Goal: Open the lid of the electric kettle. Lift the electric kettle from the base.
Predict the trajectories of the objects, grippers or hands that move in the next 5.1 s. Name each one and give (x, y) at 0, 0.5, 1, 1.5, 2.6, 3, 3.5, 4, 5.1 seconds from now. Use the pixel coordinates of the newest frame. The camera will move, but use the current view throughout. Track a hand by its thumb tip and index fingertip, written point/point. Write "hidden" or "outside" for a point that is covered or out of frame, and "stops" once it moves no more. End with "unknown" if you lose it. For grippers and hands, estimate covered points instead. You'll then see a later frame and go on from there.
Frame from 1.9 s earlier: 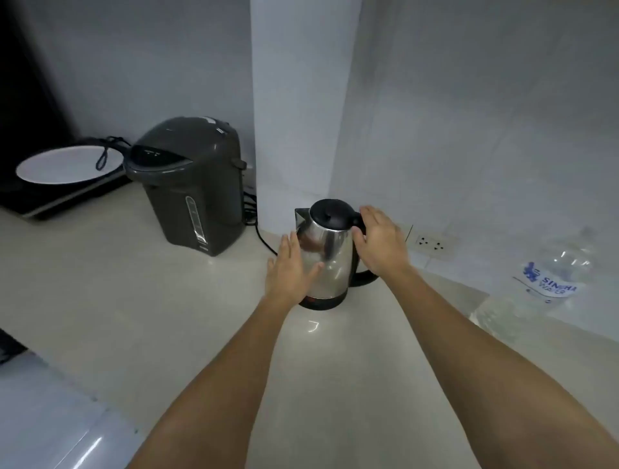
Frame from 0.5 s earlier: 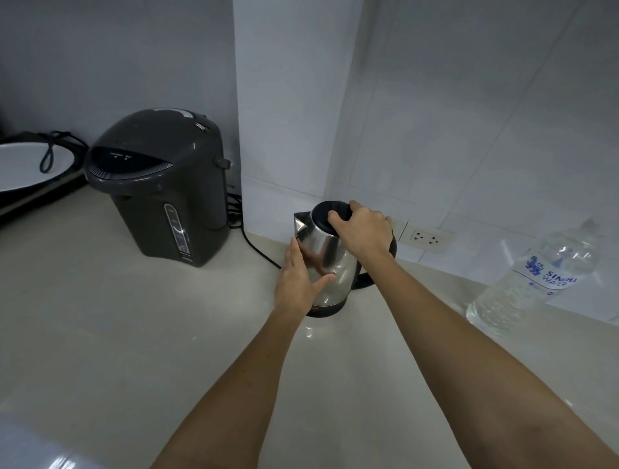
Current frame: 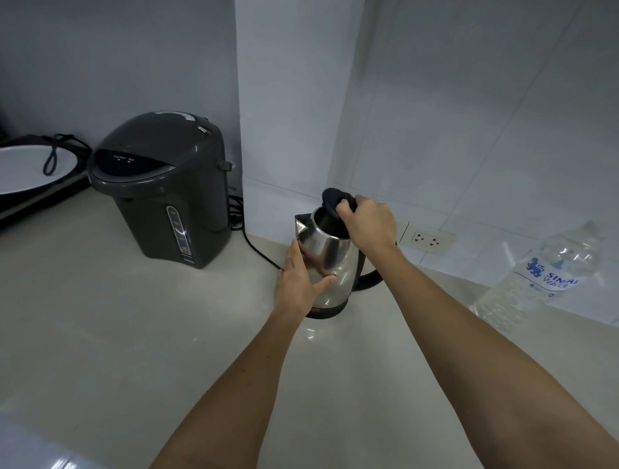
stainless steel electric kettle with black lid: (329, 261) (330, 263) (331, 263) (330, 263) (331, 258) (378, 255) (477, 360) (473, 421) (461, 415)
left hand: (337, 278)/(295, 237) (338, 277)/(297, 238) (335, 277)/(295, 238) (338, 277)/(299, 236) (335, 274)/(294, 233) (386, 279)/(341, 226) (497, 402)/(441, 326) outside/(434, 380) (474, 463)/(421, 375)
right hand: (344, 201)/(352, 218) (412, 216)/(388, 225) (410, 228)/(390, 220) (415, 241)/(417, 226) (382, 249)/(389, 241) (444, 255)/(451, 246) (577, 377)/(579, 365) (572, 452)/(575, 437) (556, 448)/(558, 437)

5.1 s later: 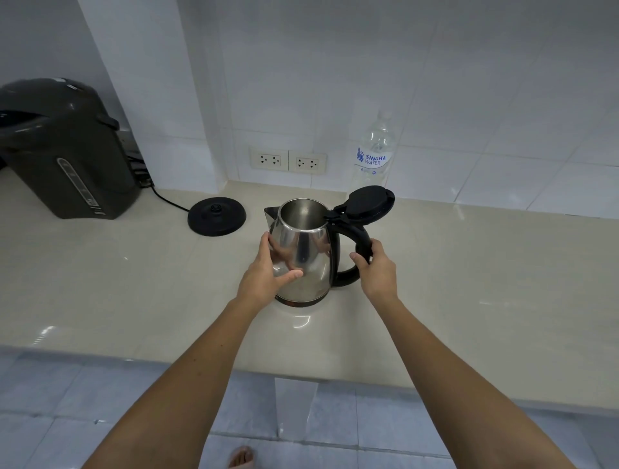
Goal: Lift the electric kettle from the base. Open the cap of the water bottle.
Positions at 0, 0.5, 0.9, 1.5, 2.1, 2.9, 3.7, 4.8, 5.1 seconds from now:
clear Singha water bottle: (371, 162) (371, 162) (371, 162) (371, 162) (371, 162) (374, 166) (373, 170) (454, 264) (436, 276)
white bottle cap: (385, 115) (385, 115) (385, 115) (385, 115) (385, 115) (385, 115) (395, 119) (508, 193) (489, 211)
left hand: (303, 271)/(269, 231) (302, 272)/(269, 232) (303, 273)/(269, 230) (284, 229)/(258, 204) (402, 175)/(393, 146) (391, 177)/(364, 166) (388, 176)/(357, 167) (494, 280)/(453, 244) (473, 295)/(432, 254)
right hand: (355, 252)/(362, 249) (355, 253)/(362, 248) (356, 255)/(364, 248) (389, 239)/(386, 217) (473, 195)/(465, 174) (436, 127)/(426, 116) (393, 126)/(389, 116) (503, 207)/(499, 195) (485, 229)/(483, 212)

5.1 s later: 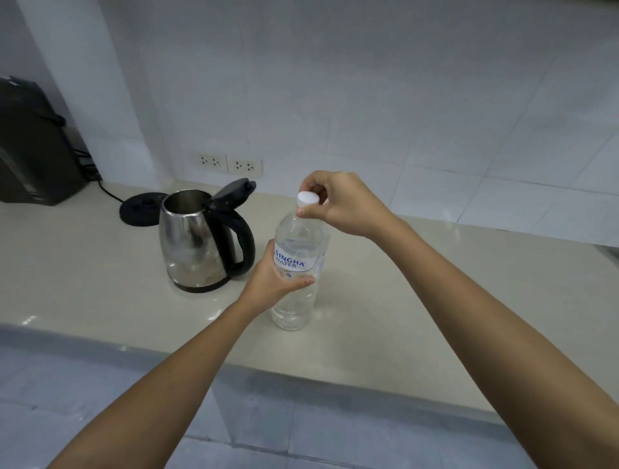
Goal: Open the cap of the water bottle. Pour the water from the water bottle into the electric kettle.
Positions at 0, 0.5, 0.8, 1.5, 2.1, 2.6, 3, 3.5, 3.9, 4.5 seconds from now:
clear Singha water bottle: (299, 265) (298, 265) (298, 264) (298, 265) (300, 265) (296, 264) (296, 264) (288, 269) (222, 268) (121, 247)
white bottle cap: (308, 198) (299, 193) (299, 192) (297, 193) (333, 188) (353, 319) (351, 328) stops
left hand: (316, 280)/(293, 243) (309, 280)/(288, 246) (308, 279)/(288, 246) (308, 281)/(289, 246) (308, 283)/(290, 249) (307, 284)/(291, 249) (307, 283)/(292, 253) (302, 284)/(283, 254) (238, 280)/(214, 253) (130, 246)/(118, 220)
right hand: (296, 212)/(302, 199) (283, 198)/(312, 195) (289, 196)/(306, 195) (284, 193)/(304, 190) (332, 198)/(333, 186) (346, 323)/(354, 317) (341, 335)/(352, 324) (343, 320)/(352, 309) (291, 271)/(292, 259) (230, 241)/(244, 219)

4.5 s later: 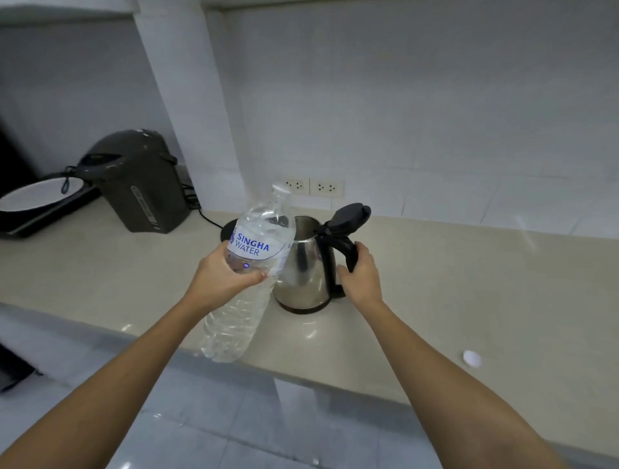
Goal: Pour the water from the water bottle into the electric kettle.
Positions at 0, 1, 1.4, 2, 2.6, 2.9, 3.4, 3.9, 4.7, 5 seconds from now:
clear Singha water bottle: (250, 274) (213, 254) (211, 248) (198, 226) (202, 223) (203, 224) (199, 227) (192, 220) stops
left hand: (266, 275)/(253, 250) (232, 253)/(223, 235) (227, 248)/(216, 228) (215, 228)/(203, 206) (219, 228)/(205, 204) (219, 229)/(207, 203) (216, 232)/(204, 205) (208, 225)/(197, 196) stops
right hand: (342, 266)/(352, 244) (331, 264)/(352, 246) (331, 267)/(354, 246) (342, 251)/(371, 221) (352, 246)/(360, 205) stops

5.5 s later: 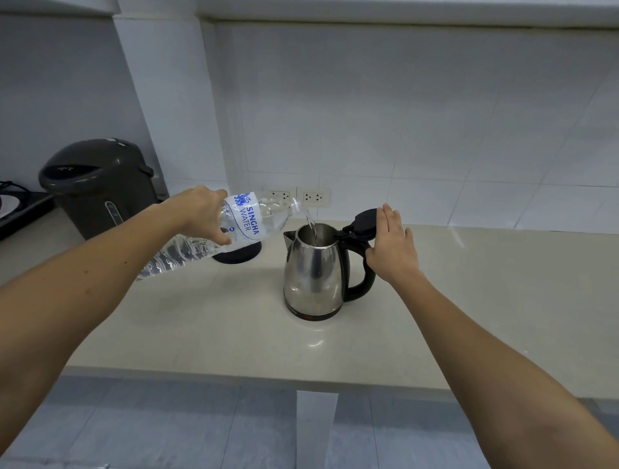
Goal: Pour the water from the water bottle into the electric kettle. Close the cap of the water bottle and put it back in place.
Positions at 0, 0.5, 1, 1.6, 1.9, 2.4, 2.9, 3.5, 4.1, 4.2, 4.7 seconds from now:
clear Singha water bottle: (217, 236) (223, 248) (260, 270) (380, 291) (417, 295) (430, 291) (427, 292) (438, 291) stops
white bottle cap: hidden hidden hidden hidden hidden hidden (518, 257) (504, 215) (504, 214) (504, 217) (502, 226)
left hand: (233, 241)/(220, 209) (238, 249)/(219, 224) (279, 267)/(260, 247) (400, 301)/(371, 270) (433, 305)/(407, 280) (448, 303)/(417, 275) (453, 308)/(408, 273) (465, 282)/(421, 239) stops
right hand: (375, 246)/(384, 209) (376, 247)/(384, 209) (381, 249)/(385, 208) (467, 315)/(465, 284) (481, 348)/(471, 318) (488, 347)/(469, 333) (480, 259)/(472, 251) (460, 223)/(445, 207) (459, 221)/(463, 211) (460, 226)/(465, 216) (462, 232)/(446, 224)

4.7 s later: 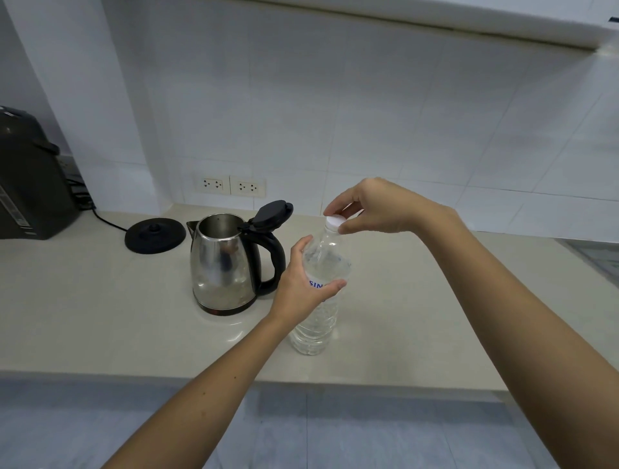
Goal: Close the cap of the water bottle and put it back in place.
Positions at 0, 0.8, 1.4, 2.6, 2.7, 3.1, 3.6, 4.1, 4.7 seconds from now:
clear Singha water bottle: (321, 287) (320, 290) (320, 289) (320, 281) (323, 279) (351, 227) (353, 192) stops
white bottle cap: (336, 221) (331, 223) (331, 223) (334, 219) (338, 216) (368, 166) (367, 143) (359, 150) (357, 150)
left hand: (345, 281)/(312, 236) (344, 280)/(308, 236) (344, 280)/(308, 236) (321, 334)/(308, 297) (323, 330)/(310, 299) (349, 271)/(334, 247) (347, 225)/(333, 211) (344, 225)/(332, 214) (345, 218)/(335, 208)
right hand: (338, 228)/(325, 219) (325, 227)/(335, 223) (327, 226)/(337, 221) (328, 228)/(325, 224) (332, 224)/(328, 220) (361, 171)/(356, 171) (360, 147)/(356, 146) (352, 151)/(355, 163) (360, 164)/(360, 153)

